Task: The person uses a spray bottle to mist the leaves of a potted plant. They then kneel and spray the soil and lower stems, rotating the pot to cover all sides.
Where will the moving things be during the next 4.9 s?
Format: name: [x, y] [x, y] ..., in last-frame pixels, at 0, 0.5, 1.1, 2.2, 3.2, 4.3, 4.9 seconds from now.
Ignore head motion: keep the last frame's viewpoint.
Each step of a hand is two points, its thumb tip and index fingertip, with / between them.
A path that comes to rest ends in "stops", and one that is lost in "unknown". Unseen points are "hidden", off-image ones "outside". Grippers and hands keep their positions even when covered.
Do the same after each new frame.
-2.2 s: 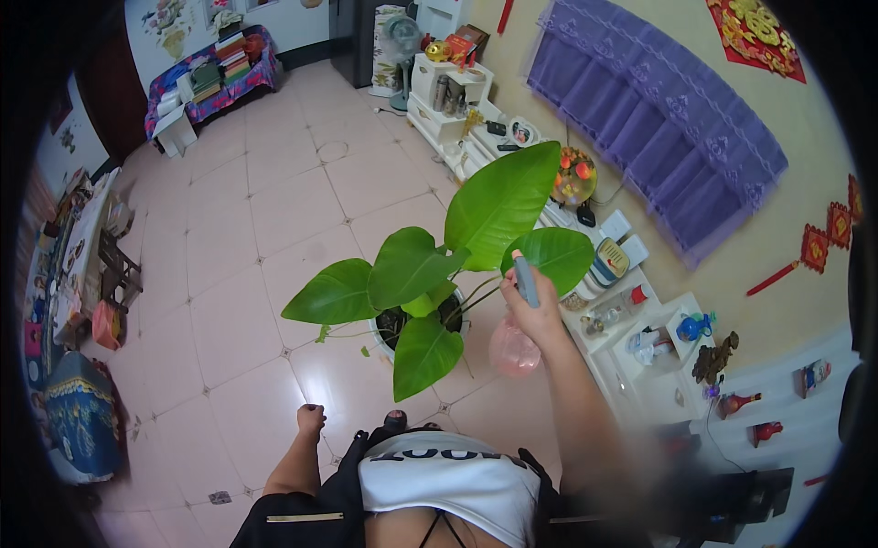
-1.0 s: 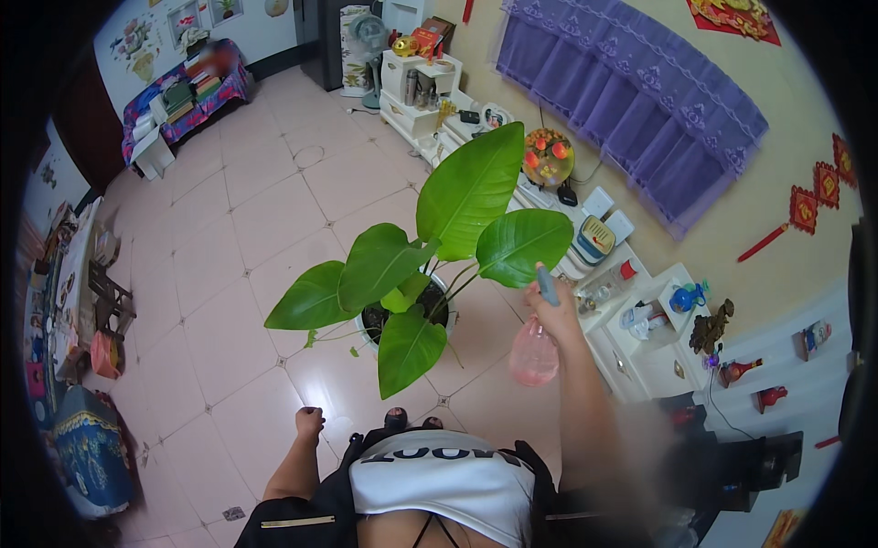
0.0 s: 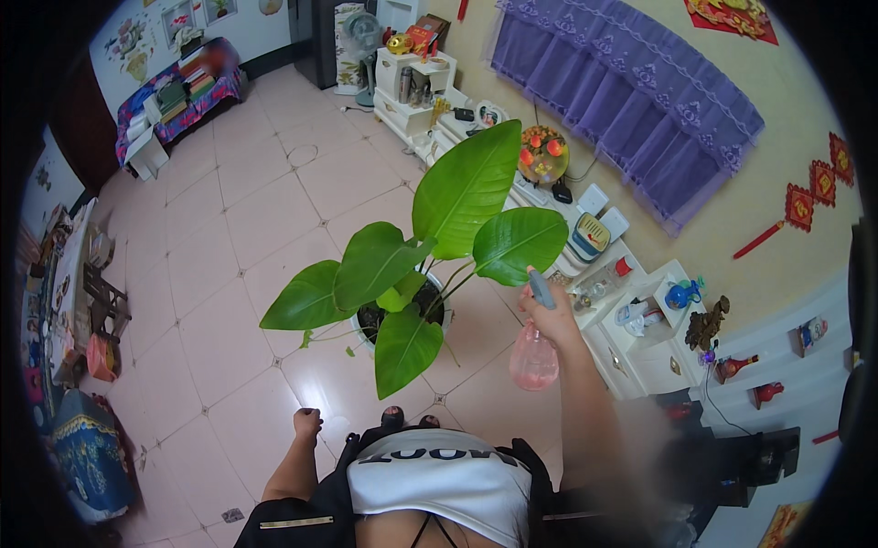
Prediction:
pink spray bottle with grey trigger head: [535, 341] [525, 349] [551, 335] [521, 339] [505, 348] [509, 326] [577, 253]
left hand: [317, 411]/[318, 413] [317, 411]/[317, 413] [315, 410]/[315, 411] [317, 415]/[317, 417] [315, 414]/[316, 416] [320, 409]/[320, 412] [370, 424]/[368, 428]
right hand: [522, 296]/[523, 298] [509, 304]/[512, 302] [541, 286]/[541, 284] [508, 296]/[510, 293] [483, 309]/[486, 304] [483, 292]/[483, 284] [539, 237]/[534, 230]

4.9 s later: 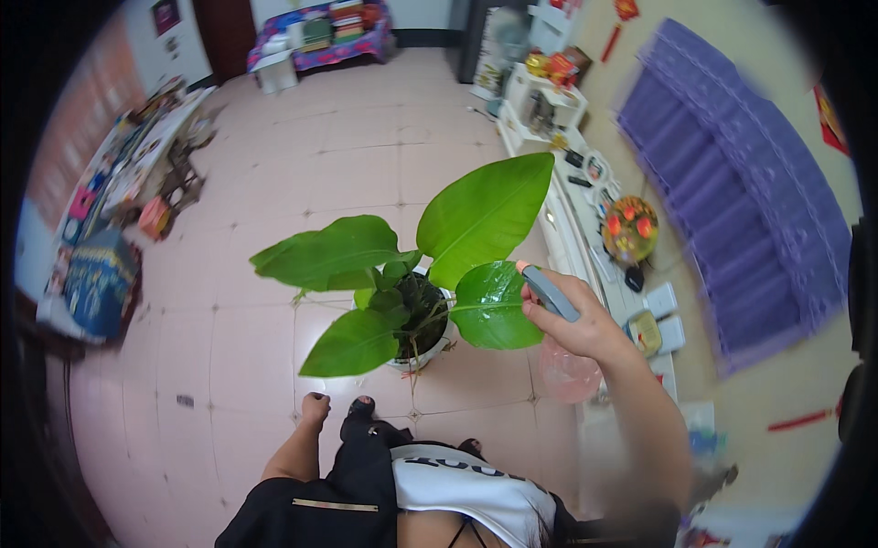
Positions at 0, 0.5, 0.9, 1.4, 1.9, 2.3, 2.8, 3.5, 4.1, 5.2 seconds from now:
pink spray bottle with grey trigger head: [565, 348] [580, 289] [536, 265] [494, 246] [466, 249] [465, 247] [492, 233] [500, 234] [467, 257] [513, 236]
left hand: [325, 398]/[322, 400] [351, 452]/[352, 453] [374, 414]/[375, 417] [423, 478]/[424, 480] [424, 467]/[425, 469] [428, 471]/[429, 473] [423, 466]/[424, 467] [422, 465]/[423, 467] [425, 468]/[426, 469] [421, 462]/[422, 463]
right hand: [527, 307]/[529, 298] [535, 274]/[532, 265] [476, 267]/[468, 259] [433, 262]/[419, 258] [402, 260]/[392, 256] [399, 263]/[393, 254] [429, 240]/[417, 232] [440, 242]/[433, 238] [402, 273]/[403, 266] [455, 238]/[443, 234]

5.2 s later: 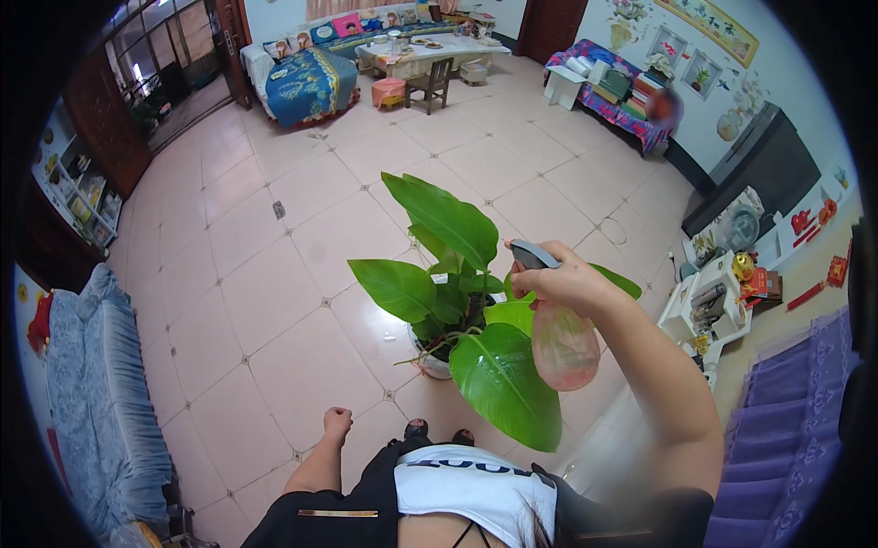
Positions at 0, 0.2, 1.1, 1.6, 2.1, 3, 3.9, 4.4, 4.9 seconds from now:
pink spray bottle with grey trigger head: [560, 326] [550, 320] [538, 328] [511, 346] [428, 371] [433, 371] [429, 364] [420, 370] [533, 388]
right hand: [519, 281]/[518, 274] [507, 272]/[510, 273] [508, 270]/[513, 275] [488, 287]/[492, 285] [398, 326]/[407, 330] [426, 320]/[430, 323] [445, 311]/[446, 316] [434, 319]/[436, 324] [527, 339]/[530, 317]

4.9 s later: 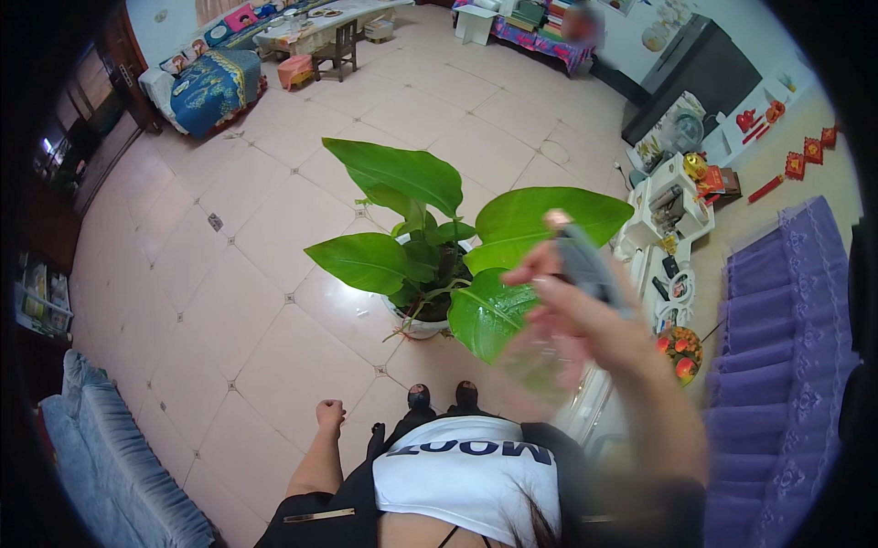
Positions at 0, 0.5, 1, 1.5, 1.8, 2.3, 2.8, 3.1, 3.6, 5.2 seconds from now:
pink spray bottle with grey trigger head: [556, 329] [580, 342] [557, 329] [557, 323] [561, 322] [577, 326] [563, 325] [573, 326] [573, 329] [601, 320]
left hand: [339, 403]/[340, 404] [339, 395]/[339, 396] [358, 416]/[357, 418] [365, 419]/[365, 421] [361, 417]/[360, 419] [360, 414]/[359, 415] [360, 417]/[359, 419] [360, 424]/[360, 426] [364, 411]/[362, 413] [359, 410]/[359, 412]
right hand: [538, 279]/[528, 255] [557, 313]/[556, 307] [529, 303]/[529, 299] [528, 298]/[528, 292] [534, 297]/[534, 291] [551, 301]/[552, 297] [535, 302]/[536, 297] [550, 301]/[552, 297] [546, 307]/[546, 301] [568, 297]/[571, 291]

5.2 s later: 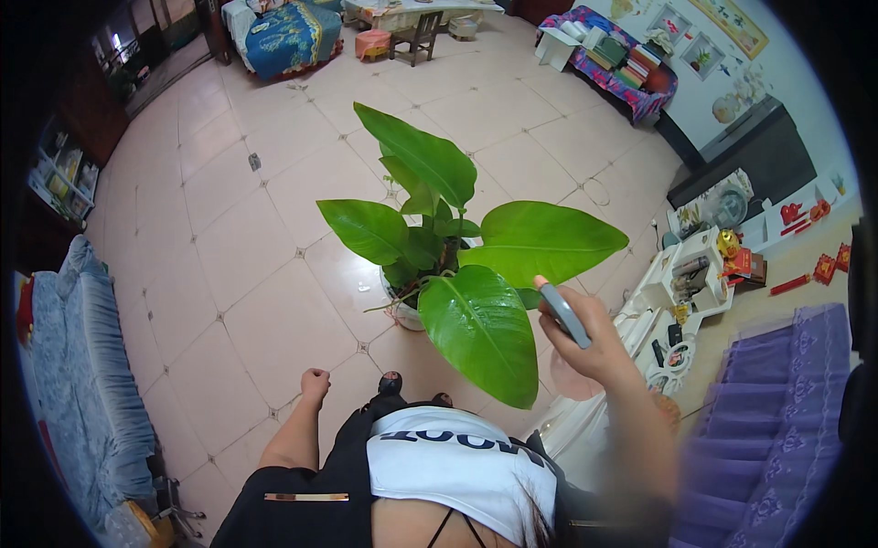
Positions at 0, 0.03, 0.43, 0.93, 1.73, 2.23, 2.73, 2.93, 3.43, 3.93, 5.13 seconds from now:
pink spray bottle with grey trigger head: [572, 349] [573, 350] [568, 379] [497, 429] [376, 346] [397, 319] [401, 314] [402, 315] [397, 315] [389, 320] [420, 336]
left hand: [327, 373]/[326, 374] [326, 373]/[325, 374] [340, 353]/[339, 356] [327, 353]/[325, 354] [360, 310]/[377, 291] [379, 298]/[398, 284] [382, 294]/[402, 280] stops
right hand: [545, 316]/[551, 311] [548, 318]/[553, 312] [556, 351]/[557, 334] [475, 393]/[482, 370] [384, 325]/[392, 319] [405, 299]/[410, 296] [410, 291]/[420, 285] [412, 292]/[422, 287] [409, 292]/[417, 289] [396, 300]/[403, 293] [430, 316]/[435, 313]

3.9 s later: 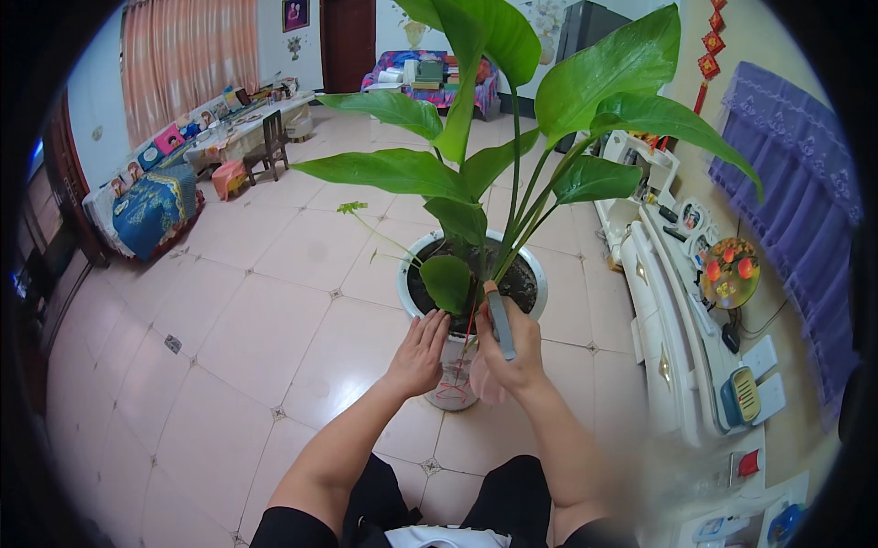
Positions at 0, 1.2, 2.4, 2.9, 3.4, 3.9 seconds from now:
pink spray bottle with grey trigger head: [494, 356] [543, 348] [538, 367] [556, 340] [572, 297] [562, 318]
right hand: [484, 319]/[485, 304] [537, 308]/[537, 304] [526, 326]/[526, 322] [542, 295]/[544, 291] [563, 249]/[561, 242] [548, 263]/[550, 258]

